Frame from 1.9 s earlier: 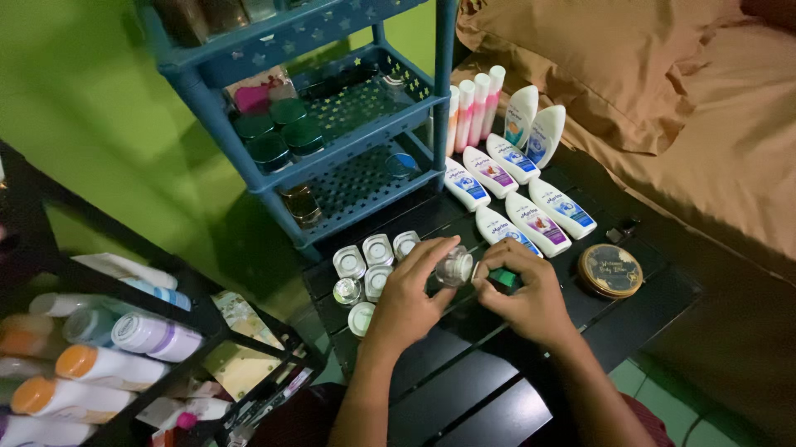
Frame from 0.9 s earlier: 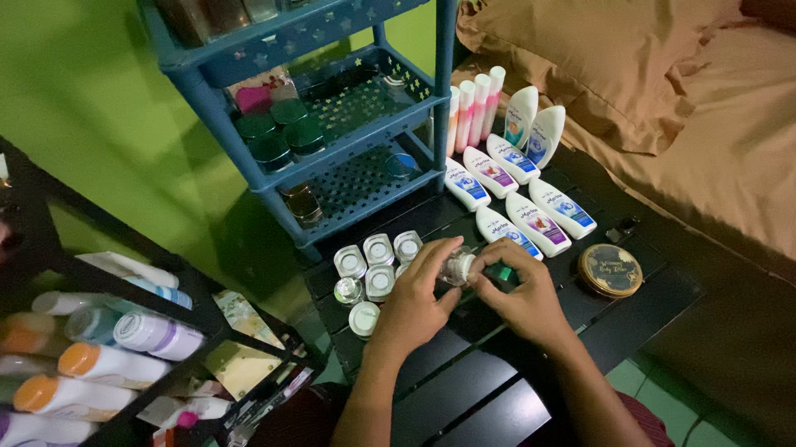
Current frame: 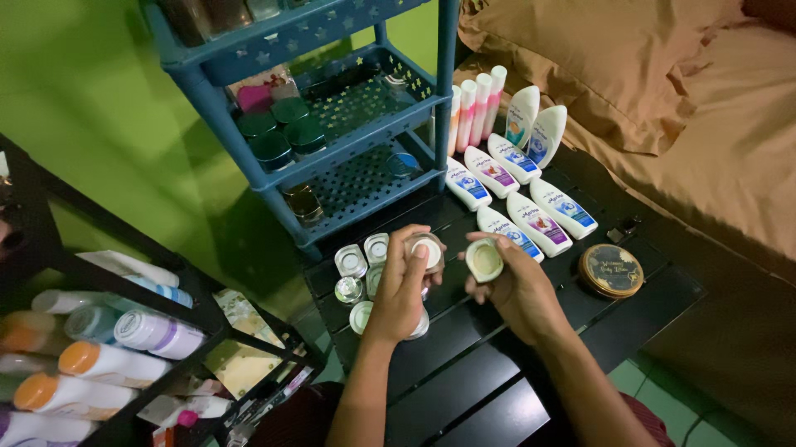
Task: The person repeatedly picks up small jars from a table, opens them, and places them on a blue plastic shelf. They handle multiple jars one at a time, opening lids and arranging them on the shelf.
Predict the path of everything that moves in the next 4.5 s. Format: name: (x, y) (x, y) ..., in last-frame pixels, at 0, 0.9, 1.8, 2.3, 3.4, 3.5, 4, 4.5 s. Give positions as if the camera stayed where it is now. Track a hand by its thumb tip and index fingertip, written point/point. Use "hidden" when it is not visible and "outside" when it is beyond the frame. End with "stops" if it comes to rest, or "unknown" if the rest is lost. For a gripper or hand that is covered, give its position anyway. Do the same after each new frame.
clear glass cream jar (green-lidded): (424, 253) (414, 257) (433, 245) (442, 247) (446, 260) stops
metallic green jar lid: (484, 260) (478, 258) (471, 251) (466, 248) (462, 262) (460, 264) (459, 266) (469, 263)
left hand: (422, 248)/(429, 230) (433, 251)/(421, 234) (437, 251)/(435, 215) (440, 257)/(441, 221) (447, 266)/(448, 232) (447, 263)/(450, 234) (442, 258)/(450, 242) (456, 273)/(458, 234)
right hand: (503, 238)/(469, 237) (500, 240)/(470, 231) (466, 275)/(474, 231) (463, 279)/(469, 235) (462, 290)/(470, 243) (464, 288)/(469, 245) stops

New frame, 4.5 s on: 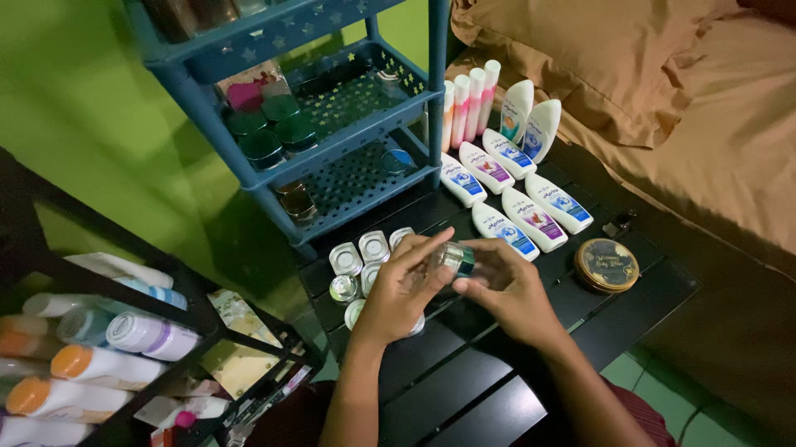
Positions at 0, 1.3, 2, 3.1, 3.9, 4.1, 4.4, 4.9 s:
clear glass cream jar (green-lidded): (443, 260) (447, 265) (453, 267) (409, 256) (337, 129) (324, 101) hidden hidden
metallic green jar lid: (464, 261) (459, 254) (456, 257) (418, 239) (335, 108) (321, 77) (318, 74) (312, 89)
left hand: (450, 271)/(451, 232) (433, 257)/(449, 227) (467, 284)/(453, 231) (424, 276)/(402, 232) (299, 195)/(207, 165) (297, 180)/(210, 122) (291, 163)/(228, 97) (290, 163)/(254, 115)
right hand: (458, 286)/(461, 247) (453, 283)/(469, 232) (484, 266)/(472, 227) (408, 267)/(420, 211) (331, 143)/(345, 92) (326, 112)/(341, 61) (326, 104)/(326, 63) (318, 113)/(319, 89)

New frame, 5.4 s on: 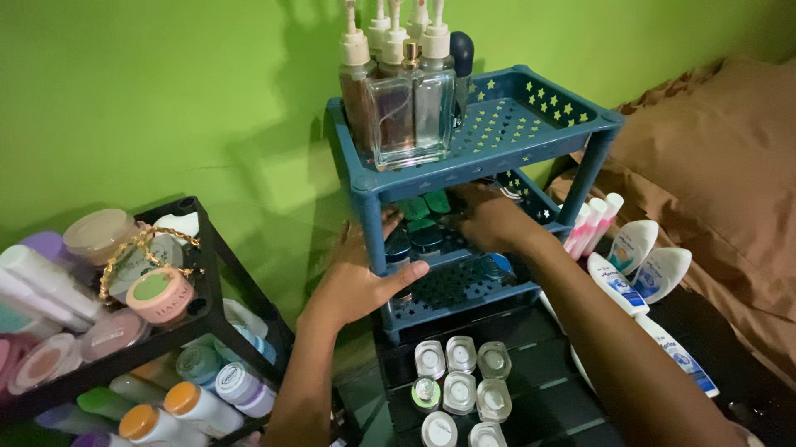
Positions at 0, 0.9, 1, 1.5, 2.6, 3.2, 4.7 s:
clear glass cream jar (gold-lidded): (429, 359) (429, 359) (429, 359) (429, 359) (429, 357) (455, 353) (522, 398)
gold jar lid: hidden hidden hidden hidden hidden (480, 358) (545, 408)
left hand: (424, 268)/(396, 218) (431, 318)/(360, 283) (438, 346)/(378, 319) (440, 371)/(434, 354) (438, 372)/(423, 332) (457, 376)/(442, 338) (556, 433)/(539, 375)
right hand: (444, 220)/(443, 191) (519, 305)/(537, 271) (529, 349)/(545, 318) (516, 405)/(516, 379) (522, 404)/(525, 381) (527, 403)/(528, 376) (577, 414)/(543, 367)

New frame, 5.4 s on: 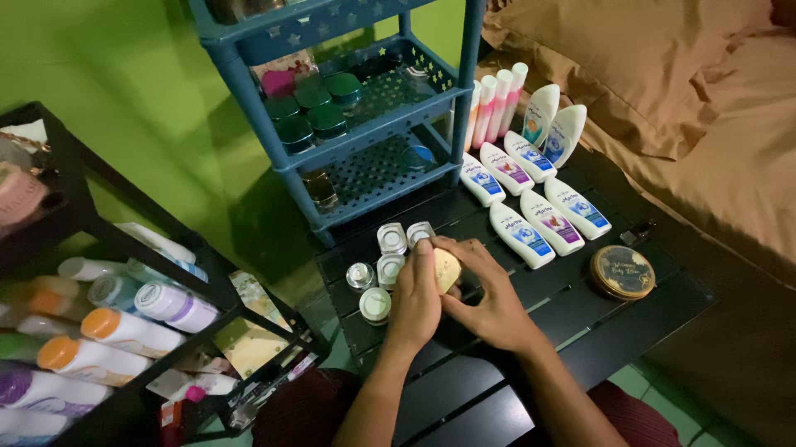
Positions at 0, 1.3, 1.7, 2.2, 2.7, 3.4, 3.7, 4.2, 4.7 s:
clear glass cream jar (gold-lidded): (437, 273) (447, 251) (443, 252) (428, 252) (431, 255) (429, 254) (427, 256) (432, 252) (450, 246)
gold jar lid: (446, 268) (463, 250) (459, 250) (442, 255) (467, 255) (496, 249) (491, 260) (488, 264) (484, 265)
left hand: (422, 242)/(451, 249) (442, 246)/(452, 238) (434, 248)/(443, 234) (417, 237)/(439, 234) (401, 233)/(443, 243) (396, 229)/(452, 239) (396, 229)/(452, 239) (400, 231)/(453, 237) (436, 251)/(443, 224)
right hand: (442, 298)/(435, 239) (469, 254)/(462, 238) (459, 258)/(461, 245) (443, 280)/(445, 236) (464, 270)/(469, 236) (515, 238)/(485, 224) (515, 243)/(478, 232) (510, 248)/(477, 240) (486, 250)/(476, 236)

